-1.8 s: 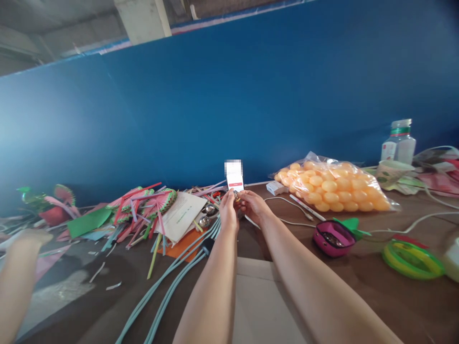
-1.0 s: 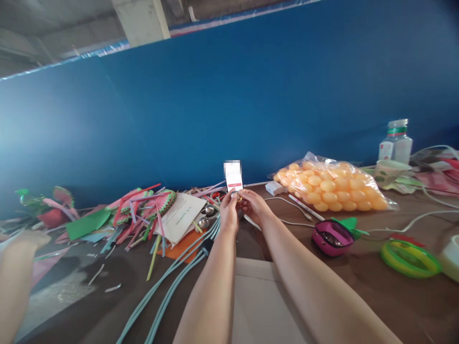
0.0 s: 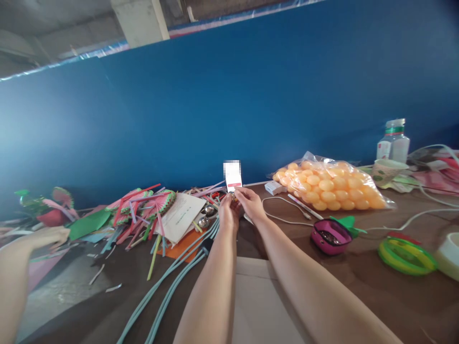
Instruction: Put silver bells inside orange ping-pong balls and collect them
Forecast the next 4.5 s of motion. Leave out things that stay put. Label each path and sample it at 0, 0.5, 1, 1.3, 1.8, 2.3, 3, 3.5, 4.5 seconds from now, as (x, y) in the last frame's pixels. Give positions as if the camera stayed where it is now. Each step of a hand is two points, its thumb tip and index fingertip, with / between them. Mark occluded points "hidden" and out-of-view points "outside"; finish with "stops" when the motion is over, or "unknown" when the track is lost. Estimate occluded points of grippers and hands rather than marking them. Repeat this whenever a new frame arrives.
right hand: (235, 192)/(234, 190) (230, 201)/(227, 190) (229, 202)/(227, 191) (230, 197)/(229, 190) (231, 198)/(230, 189) (230, 197)/(229, 188) (230, 198)/(228, 188) (232, 195)/(229, 189) (238, 188)/(234, 186)

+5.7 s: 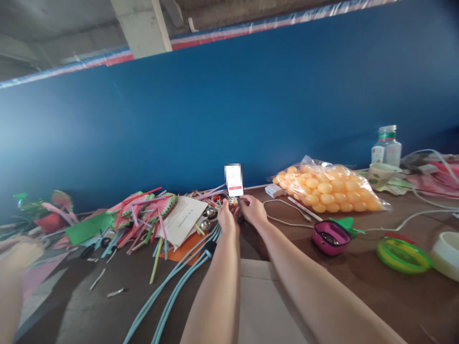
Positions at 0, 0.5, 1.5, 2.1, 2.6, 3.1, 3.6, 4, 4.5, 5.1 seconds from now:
wooden-handled hammer: (251, 222) (255, 224) (279, 227) (279, 227) (279, 227) (280, 226) (280, 226) (280, 227) (280, 236) (278, 243)
right hand: (242, 202)/(239, 197) (248, 217)/(250, 213) (258, 211)/(257, 207) (258, 211)/(257, 208) (259, 211)/(258, 207) (259, 211)/(257, 207) (259, 212)/(258, 207) (258, 212)/(257, 208) (256, 218)/(255, 215) (257, 220)/(254, 222)

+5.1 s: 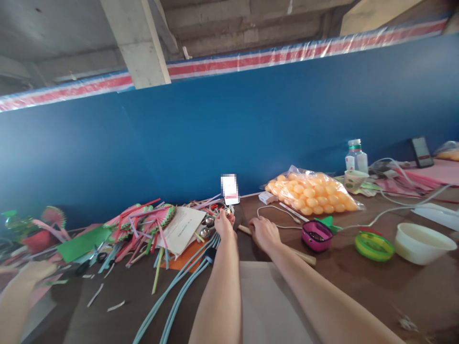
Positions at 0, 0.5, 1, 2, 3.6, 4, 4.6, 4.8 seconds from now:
right hand: (253, 224)/(250, 227) (262, 204)/(259, 206) (321, 236)/(325, 241) (329, 237)/(322, 239) (331, 238)/(326, 243) (335, 240)/(323, 240) (315, 215)/(315, 216) (282, 195)/(285, 196)

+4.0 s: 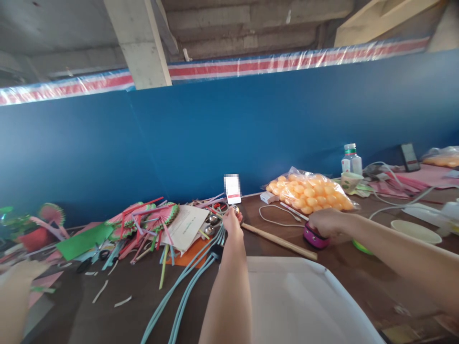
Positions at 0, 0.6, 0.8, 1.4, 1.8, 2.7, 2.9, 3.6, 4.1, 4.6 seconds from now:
right hand: (335, 236)/(325, 235) (316, 213)/(316, 213) (286, 193)/(289, 194) (246, 206)/(247, 204) (245, 208)/(245, 206) (243, 206)/(245, 206) (243, 205)/(245, 206) (240, 207)/(241, 209) stops

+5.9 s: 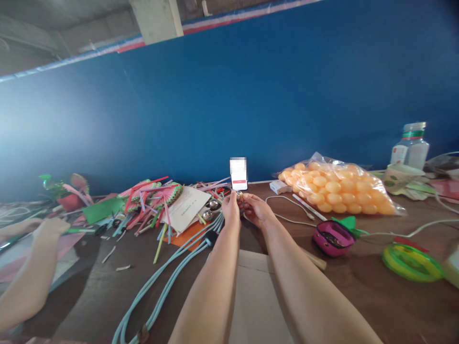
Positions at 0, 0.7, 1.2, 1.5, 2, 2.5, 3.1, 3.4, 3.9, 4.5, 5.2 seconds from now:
wooden-handled hammer: (313, 258) (313, 258) (313, 258) (313, 258) (313, 258) (313, 258) (313, 258) (303, 248) (287, 232) (270, 213) (271, 214)

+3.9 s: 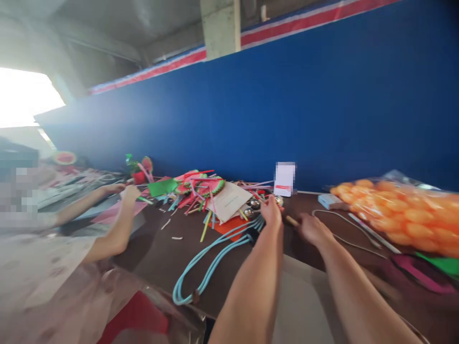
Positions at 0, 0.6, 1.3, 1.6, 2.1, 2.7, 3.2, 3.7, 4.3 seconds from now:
wooden-handled hammer: (352, 252) (332, 226) (332, 227) stops

